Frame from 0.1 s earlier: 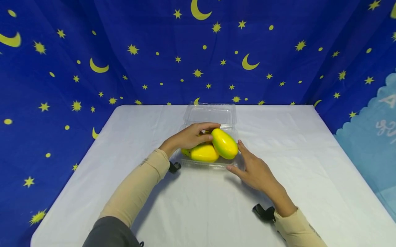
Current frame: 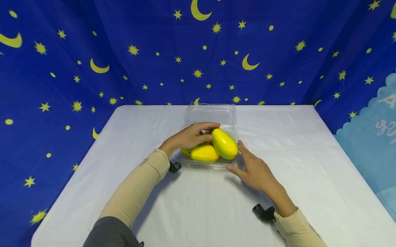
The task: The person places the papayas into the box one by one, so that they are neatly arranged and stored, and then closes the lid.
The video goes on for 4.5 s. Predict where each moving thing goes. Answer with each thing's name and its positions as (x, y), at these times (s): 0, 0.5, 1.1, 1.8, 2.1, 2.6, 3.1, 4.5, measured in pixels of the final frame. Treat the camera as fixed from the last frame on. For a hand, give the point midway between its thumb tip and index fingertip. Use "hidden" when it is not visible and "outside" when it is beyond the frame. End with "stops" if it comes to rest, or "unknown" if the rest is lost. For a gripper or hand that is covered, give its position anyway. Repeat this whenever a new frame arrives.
clear plastic box's hinged lid: (210, 115) (210, 115) (210, 115) (210, 115) (210, 115) (210, 116) (210, 113) (207, 101)
left hand: (216, 132) (203, 126) (188, 117) (182, 116) (184, 117) (184, 119) (184, 117) (175, 97)

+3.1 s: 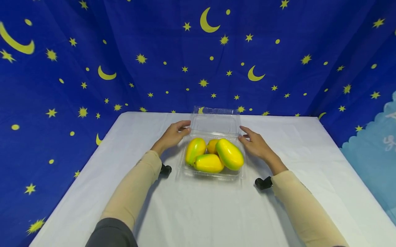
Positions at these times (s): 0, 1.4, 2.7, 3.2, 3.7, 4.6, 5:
clear plastic box's hinged lid: (215, 121) (214, 110) (214, 138) (213, 144) (213, 151) stops
left hand: (189, 125) (181, 105) (173, 140) (176, 151) (179, 157) (180, 162) (180, 163)
right hand: (239, 131) (244, 110) (253, 145) (248, 153) (245, 160) (243, 162) (242, 163)

